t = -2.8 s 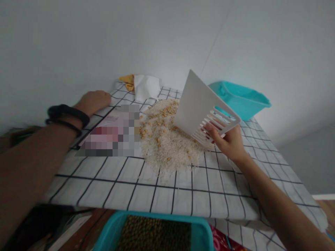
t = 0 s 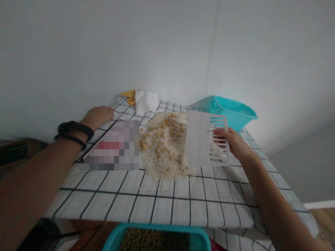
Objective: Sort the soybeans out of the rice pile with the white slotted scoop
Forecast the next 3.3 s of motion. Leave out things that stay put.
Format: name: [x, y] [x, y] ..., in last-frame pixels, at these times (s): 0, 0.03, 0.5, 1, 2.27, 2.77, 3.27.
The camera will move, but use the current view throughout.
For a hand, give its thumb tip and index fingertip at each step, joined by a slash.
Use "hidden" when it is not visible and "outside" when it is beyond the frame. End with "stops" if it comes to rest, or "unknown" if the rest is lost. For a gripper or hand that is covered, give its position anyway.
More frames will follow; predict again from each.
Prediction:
white slotted scoop: [206, 139] [205, 139] [212, 135] [193, 147] [194, 141] [193, 149] [214, 122]
right hand: [214, 132]/[213, 133] [213, 132]/[213, 132] [220, 130]/[223, 132] [202, 142]/[203, 144] [204, 139]/[205, 150] [200, 144]/[202, 151] [221, 120]/[223, 128]

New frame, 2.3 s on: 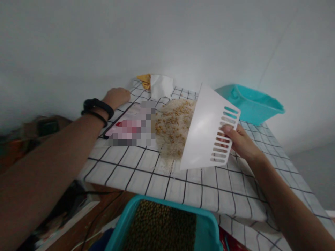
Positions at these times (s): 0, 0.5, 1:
white slotted scoop: [209, 130] [207, 137] [232, 112]
right hand: [222, 128]/[220, 140] [216, 133]/[216, 140] [241, 111]/[241, 119]

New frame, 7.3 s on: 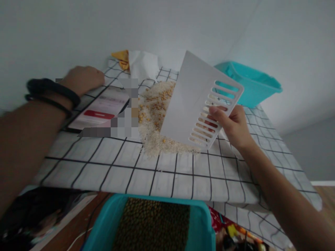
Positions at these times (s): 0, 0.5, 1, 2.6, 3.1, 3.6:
white slotted scoop: [199, 102] [199, 102] [203, 102] [199, 115] [198, 120] [197, 125]
right hand: [207, 108]/[209, 122] [207, 108]/[209, 122] [212, 104]/[219, 119] [207, 115]/[209, 125] [206, 120]/[208, 125] [205, 124]/[205, 129]

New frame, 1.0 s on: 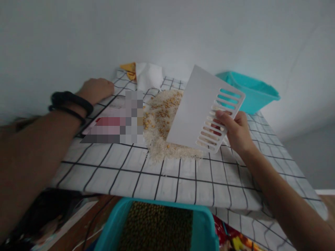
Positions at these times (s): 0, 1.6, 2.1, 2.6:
white slotted scoop: [204, 110] [201, 123] [200, 127] [199, 132]
right hand: [213, 113]/[220, 126] [208, 123]/[211, 131] [207, 127]/[209, 132] [207, 131]/[206, 136]

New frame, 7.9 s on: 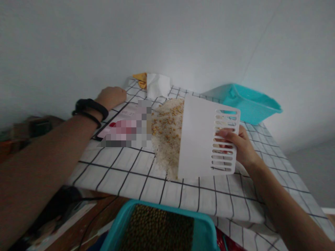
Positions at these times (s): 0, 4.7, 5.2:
white slotted scoop: [208, 137] hidden [174, 101]
left hand: [122, 94]/[121, 97] [122, 94]/[129, 98] [122, 93]/[128, 97]

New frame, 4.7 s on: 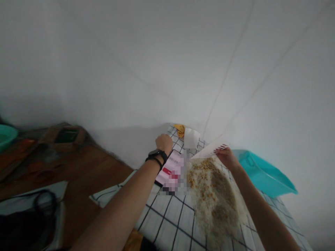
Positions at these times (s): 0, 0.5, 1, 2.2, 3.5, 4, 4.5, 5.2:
white slotted scoop: hidden [203, 153] [204, 156] [228, 160] [244, 171] [232, 176] [231, 175] [230, 185]

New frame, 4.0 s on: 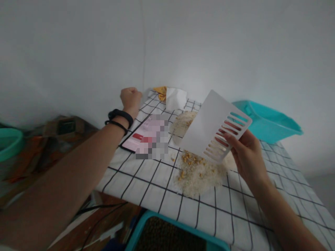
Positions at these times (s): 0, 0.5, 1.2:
white slotted scoop: [215, 128] [211, 127] [205, 137]
right hand: [224, 133]/[226, 125] [219, 139]/[223, 130] [215, 149]/[220, 139]

